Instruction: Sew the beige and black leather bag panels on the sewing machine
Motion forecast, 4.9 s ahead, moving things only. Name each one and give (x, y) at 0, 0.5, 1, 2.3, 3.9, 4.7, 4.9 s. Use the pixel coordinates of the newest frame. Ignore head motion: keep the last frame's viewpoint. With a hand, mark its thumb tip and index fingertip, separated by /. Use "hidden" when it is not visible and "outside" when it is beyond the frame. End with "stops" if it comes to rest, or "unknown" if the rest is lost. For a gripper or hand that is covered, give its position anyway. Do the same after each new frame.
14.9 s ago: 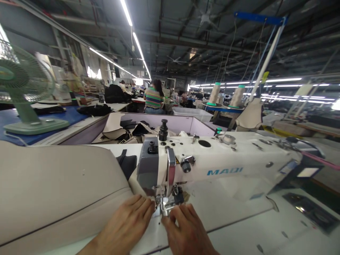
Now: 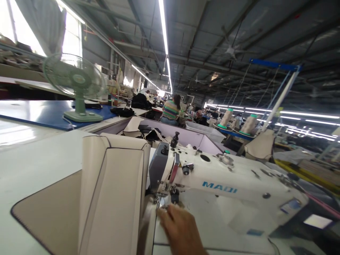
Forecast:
beige leather panel with black straps: (109, 198) (114, 191) (118, 181) (125, 175) (113, 171) (111, 174) (113, 170)
right hand: (160, 220)/(159, 213) (160, 220)/(152, 214) (159, 222)/(152, 226) (159, 231)/(154, 241) (157, 223)/(154, 219) (148, 227)/(152, 217) (148, 223)/(152, 211)

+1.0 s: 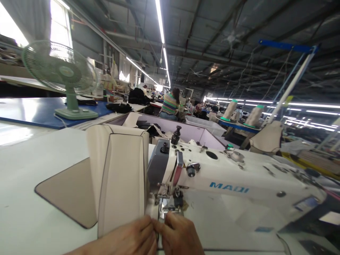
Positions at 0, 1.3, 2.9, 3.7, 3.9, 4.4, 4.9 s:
beige leather panel with black straps: (114, 183) (121, 177) (107, 172) (106, 175) (107, 171) (113, 162) (112, 163)
left hand: (149, 246)/(150, 245) (152, 244)/(143, 252) unknown
right hand: (161, 225)/(154, 228) (161, 237)/(157, 246) (159, 227)/(155, 221) (149, 230)/(153, 218) (150, 225)/(154, 212) (155, 224)/(154, 212) (157, 223)/(155, 212)

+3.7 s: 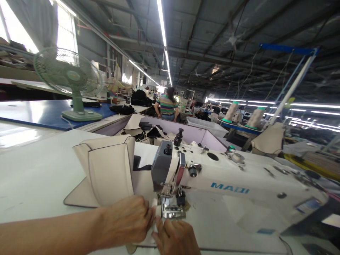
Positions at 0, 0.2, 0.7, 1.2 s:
beige leather panel with black straps: (110, 176) (112, 171) (117, 163) (116, 164)
left hand: (145, 223)/(142, 224) (145, 216)/(143, 217) (151, 202)/(150, 202) (151, 201)/(150, 201)
right hand: (152, 229)/(156, 218) (152, 225)/(156, 212) (158, 224)/(156, 212) (160, 223)/(157, 212)

